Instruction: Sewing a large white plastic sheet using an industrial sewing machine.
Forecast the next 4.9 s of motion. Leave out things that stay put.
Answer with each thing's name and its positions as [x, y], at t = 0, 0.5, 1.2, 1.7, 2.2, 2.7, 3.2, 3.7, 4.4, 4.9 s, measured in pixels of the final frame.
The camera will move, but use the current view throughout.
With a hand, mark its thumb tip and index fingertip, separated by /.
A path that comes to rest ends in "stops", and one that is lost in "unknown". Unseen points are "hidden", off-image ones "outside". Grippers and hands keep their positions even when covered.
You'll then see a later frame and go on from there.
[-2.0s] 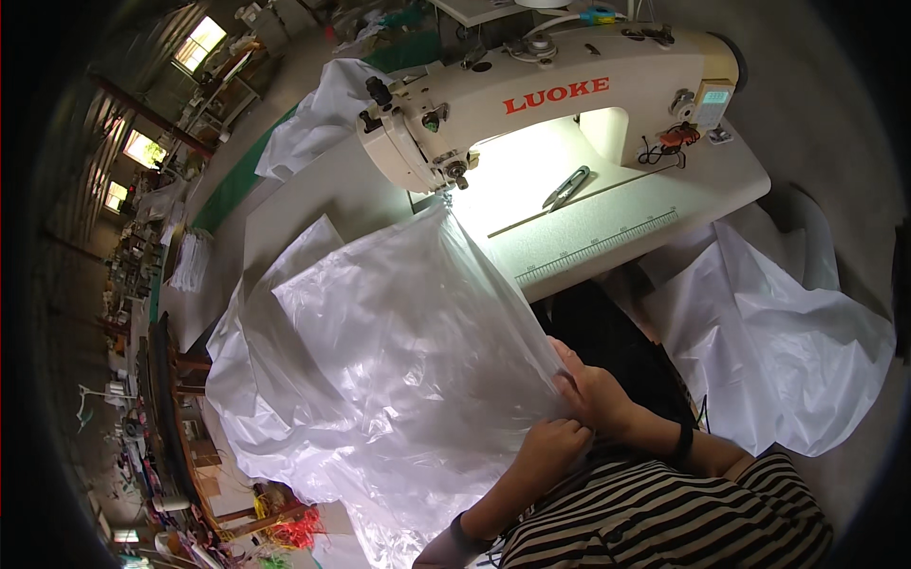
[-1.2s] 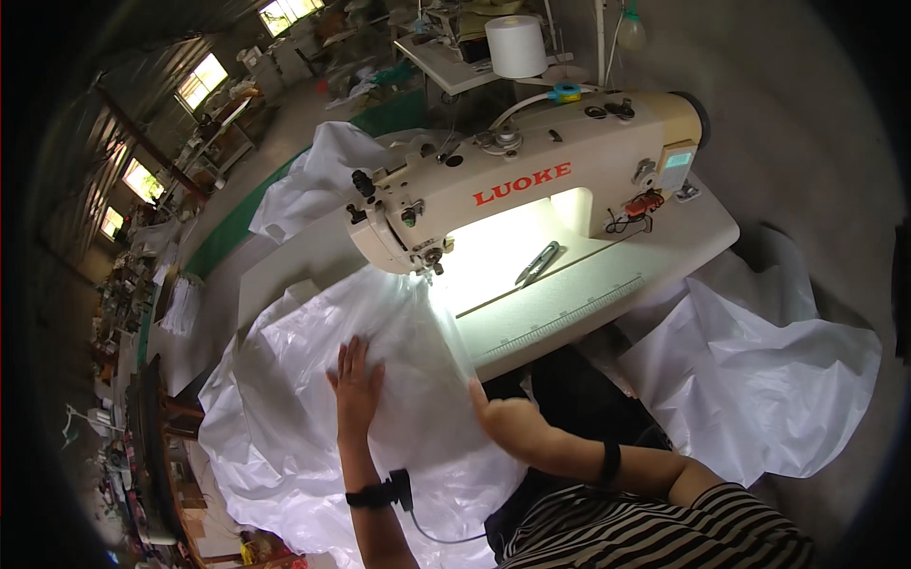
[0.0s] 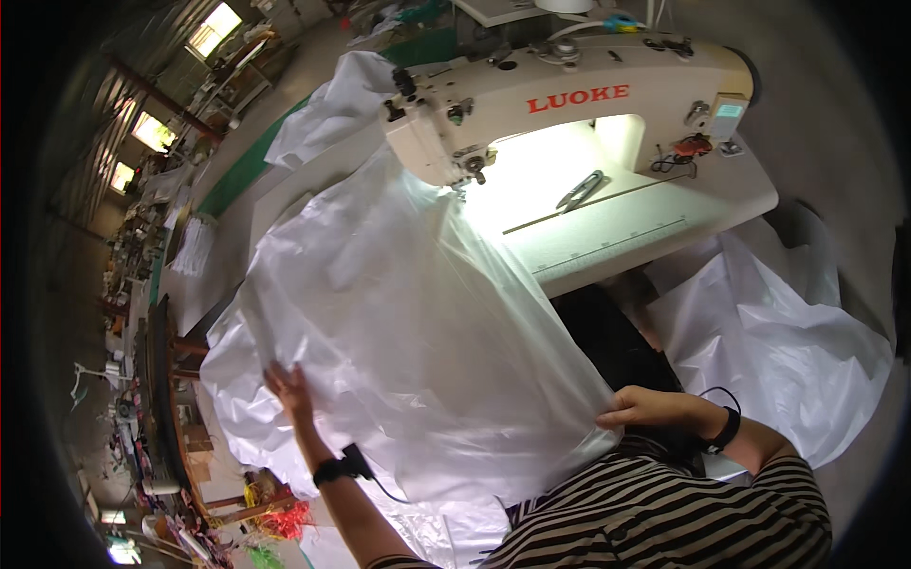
large white translucent plastic sheet: [399, 334] [407, 339] [407, 339] [403, 340] [377, 328] [355, 320] [366, 316] [387, 325] [389, 315] [387, 315]
left hand: [296, 366]/[270, 361] [379, 425]/[336, 405] [304, 451]/[310, 451] [387, 440]/[358, 435] [372, 432]/[358, 420] [341, 386]/[330, 382] [379, 406]/[348, 404] [327, 409]/[303, 400] [272, 402]/[249, 380] [381, 424]/[346, 416]
right hand: [598, 433]/[604, 437] [594, 410]/[581, 402] [591, 420]/[579, 400] [600, 397]/[593, 356] [541, 415]/[521, 375] [506, 297]/[495, 266] [519, 388]/[510, 383] [564, 393]/[552, 386] [575, 410]/[570, 410] [559, 393]/[555, 395]

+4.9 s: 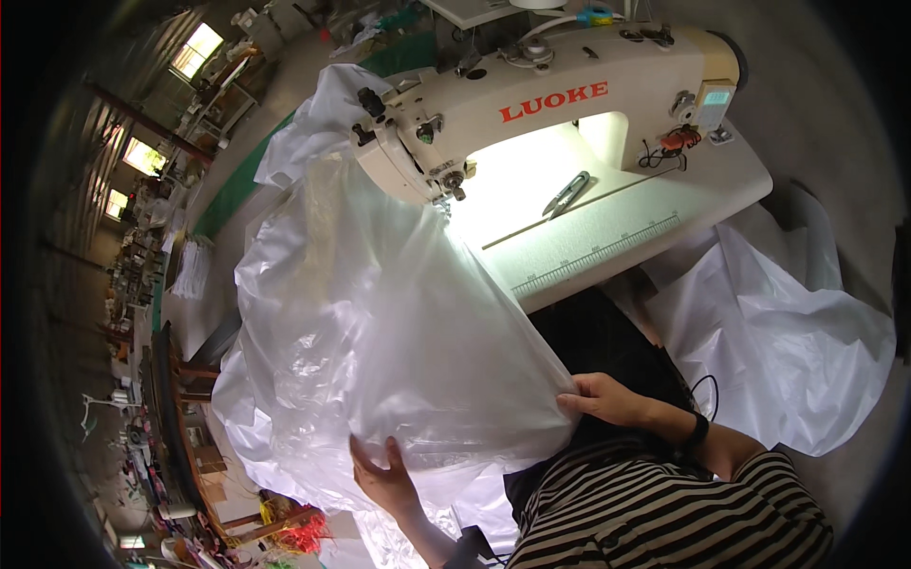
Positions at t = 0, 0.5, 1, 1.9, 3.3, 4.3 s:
large white translucent plastic sheet: [382, 334] [370, 340] [359, 341] [382, 337] [346, 328] [329, 314]
left hand: [384, 441]/[350, 435] [358, 439]/[357, 445] [374, 442]/[365, 446] [359, 452]/[353, 454] [323, 343]/[324, 359] [303, 350]/[305, 364]
right hand: [558, 400]/[555, 402] [565, 412]/[556, 400] [553, 372]/[552, 337] [548, 383]/[551, 338] [506, 314]/[496, 278] [500, 254]/[490, 244]

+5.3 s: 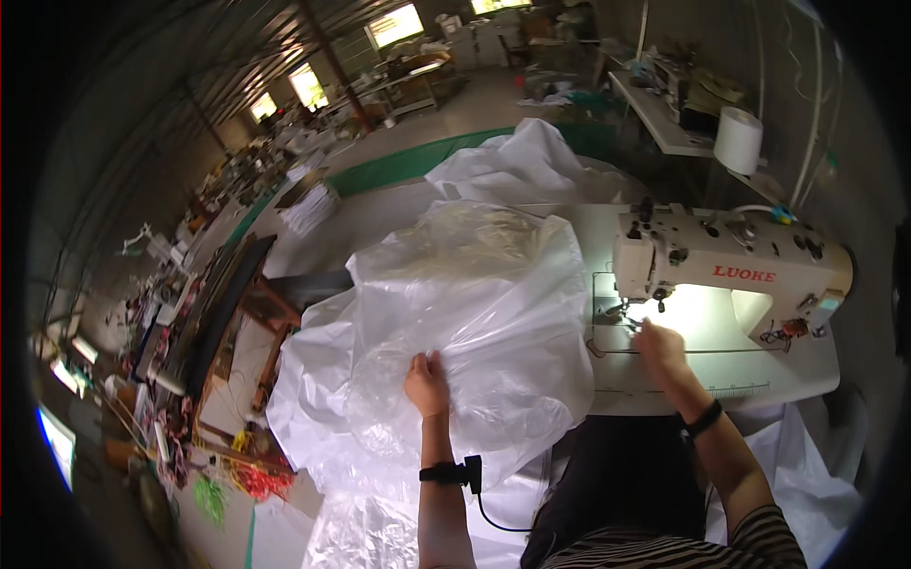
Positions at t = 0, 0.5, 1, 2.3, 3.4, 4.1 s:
large white translucent plastic sheet: [455, 334] [456, 353] [404, 410] [372, 448] hidden hidden
metal thread snips: [633, 324] [647, 344] [647, 344] [647, 344] [647, 344] [647, 336]
large white translucent plastic sheet: hidden [373, 560] [373, 560] [373, 560] [406, 285] [427, 368]
left hand: [434, 355]/[430, 367] [444, 357]/[440, 368] [488, 479]/[488, 468] [308, 529]/[308, 520] [423, 339]/[409, 316] [427, 406]/[415, 398]
right hand: [637, 336]/[646, 332] [585, 366]/[560, 343] [443, 351]/[427, 329] [466, 488]/[443, 458] [605, 485]/[592, 471] [652, 377]/[654, 352]

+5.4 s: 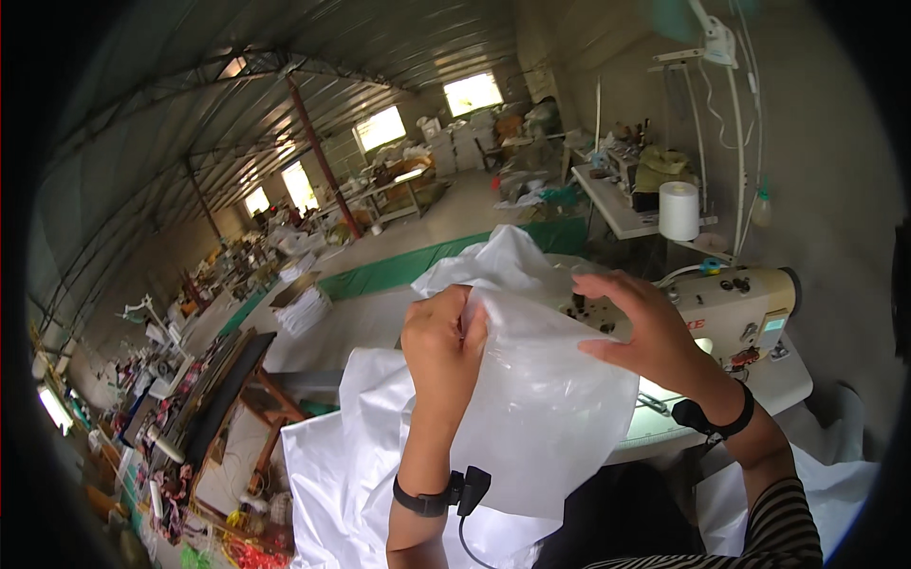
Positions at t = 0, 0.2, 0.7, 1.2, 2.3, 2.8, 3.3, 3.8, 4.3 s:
large white translucent plastic sheet: [520, 405] [569, 384] [531, 341] [454, 430] [426, 464] [421, 464] [423, 457] [429, 456] [436, 445]
left hand: [478, 313]/[473, 302] [538, 287]/[523, 280] [523, 489]/[477, 456] [354, 484]/[351, 477] [375, 514]/[363, 497] [367, 498]/[378, 503] [344, 484]/[352, 481] [337, 484]/[346, 471] [357, 488]/[355, 475]
right hand: [591, 338]/[581, 286] [601, 285]/[604, 258] [676, 85]/[683, 100] [680, 70]/[677, 75] [611, 41]/[607, 46] [630, 45]/[626, 49] [646, 60]/[643, 65] [660, 72]/[660, 79] [662, 75]/[662, 82]

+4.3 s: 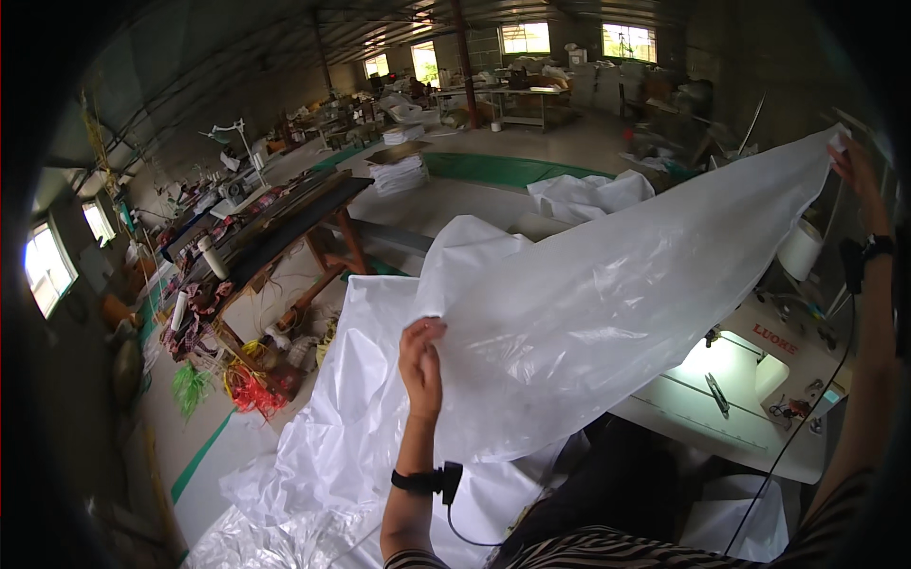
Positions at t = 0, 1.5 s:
left hand: [436, 353]/[444, 339] [408, 331]/[405, 316]

